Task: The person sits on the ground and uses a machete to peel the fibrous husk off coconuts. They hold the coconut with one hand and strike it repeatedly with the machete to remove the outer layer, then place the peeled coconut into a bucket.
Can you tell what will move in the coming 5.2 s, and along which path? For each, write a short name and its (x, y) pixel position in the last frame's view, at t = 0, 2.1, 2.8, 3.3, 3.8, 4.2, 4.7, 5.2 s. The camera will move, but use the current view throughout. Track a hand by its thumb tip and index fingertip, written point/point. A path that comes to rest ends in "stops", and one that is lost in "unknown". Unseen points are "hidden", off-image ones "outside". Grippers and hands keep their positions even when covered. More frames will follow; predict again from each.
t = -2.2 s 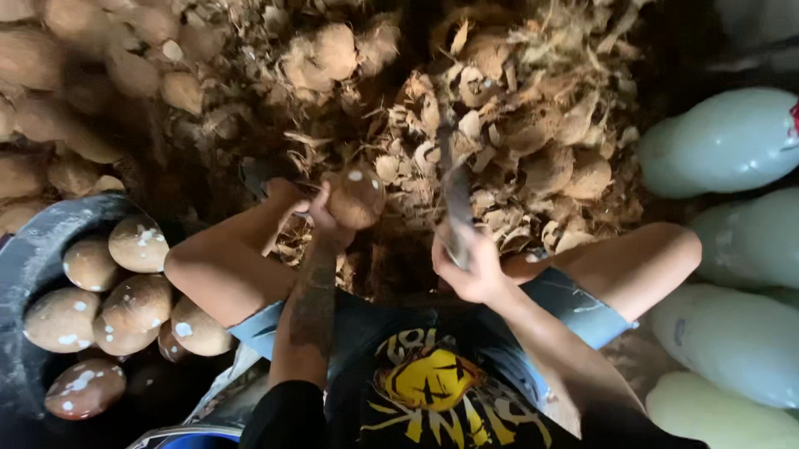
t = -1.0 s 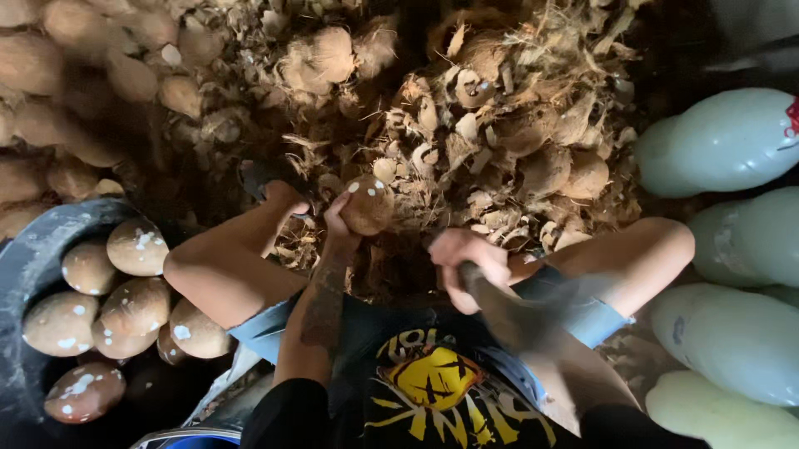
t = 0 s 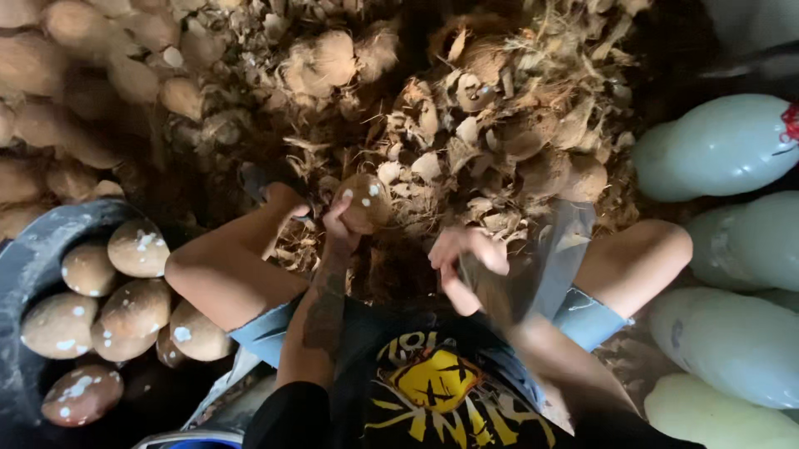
machete: (537, 274) (484, 224) (422, 244) (515, 334) (529, 326) (423, 212) (448, 183) (435, 199)
left hand: (349, 194)/(356, 185) (333, 195)/(347, 192) (326, 189)/(347, 179) (336, 194)/(347, 186) (331, 183)/(355, 180) (333, 188)/(349, 184) (342, 192)/(326, 174) (336, 196)/(328, 185)
right hand: (437, 273)/(436, 278) (428, 277)/(436, 289) (427, 278)/(435, 285) (429, 279)/(433, 276) (473, 305)/(474, 302) (423, 272)/(433, 279) (437, 259)/(439, 280) (434, 262)/(442, 264)

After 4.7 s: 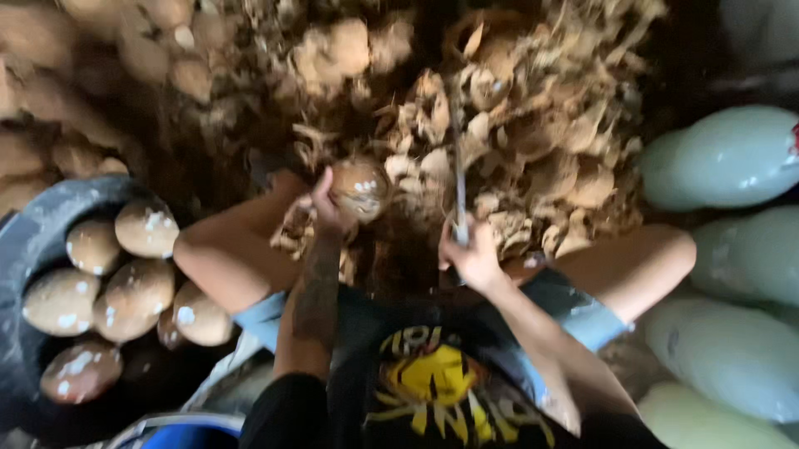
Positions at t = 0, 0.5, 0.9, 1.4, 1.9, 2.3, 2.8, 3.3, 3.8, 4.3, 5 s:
machete: (458, 175) (442, 191) (415, 221) (404, 222) (514, 304) (399, 214) (440, 214) (431, 194) (435, 198) (431, 223) (442, 187)
left hand: (351, 179)/(336, 160) (345, 182)/(337, 171) (345, 170)/(359, 164) (346, 169)/(367, 178) (346, 171)/(358, 170) (340, 173)/(357, 166) (340, 167)/(355, 163) (332, 168)/(349, 166) (332, 168)/(345, 169) (335, 172)/(348, 174) (326, 174)/(351, 165)
right hand: (442, 250)/(444, 269) (438, 253)/(445, 256) (424, 268)/(429, 281) (428, 282)/(436, 261) (425, 258)/(431, 263) (414, 278)/(419, 285) (414, 311)/(418, 314) (427, 252)/(434, 275) (438, 255)/(444, 270) (430, 260)/(433, 267) (432, 257)/(436, 257)

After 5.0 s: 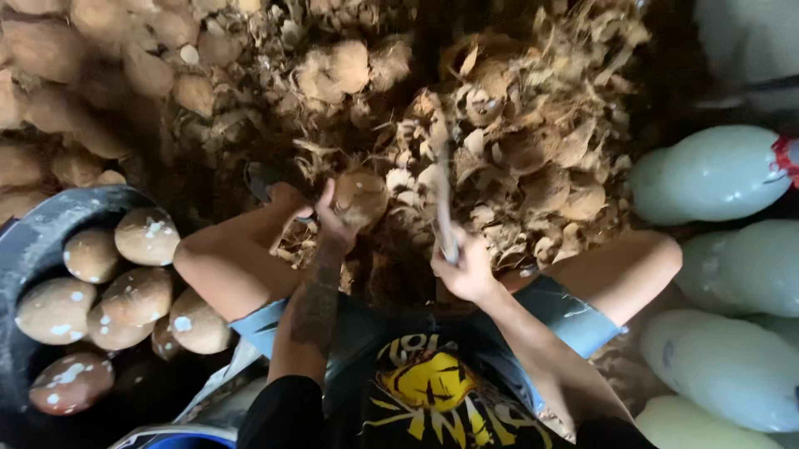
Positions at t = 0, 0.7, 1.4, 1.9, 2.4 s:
machete: (444, 197) (526, 240) (415, 228) (422, 247) (532, 298)
left hand: (330, 183)/(355, 175) (347, 176)/(365, 177) (357, 180)/(346, 169) stops
right hand: (433, 266)/(438, 266) (437, 258)/(444, 260) (425, 276)/(426, 286) (422, 266)/(430, 269) (425, 264)/(428, 267)

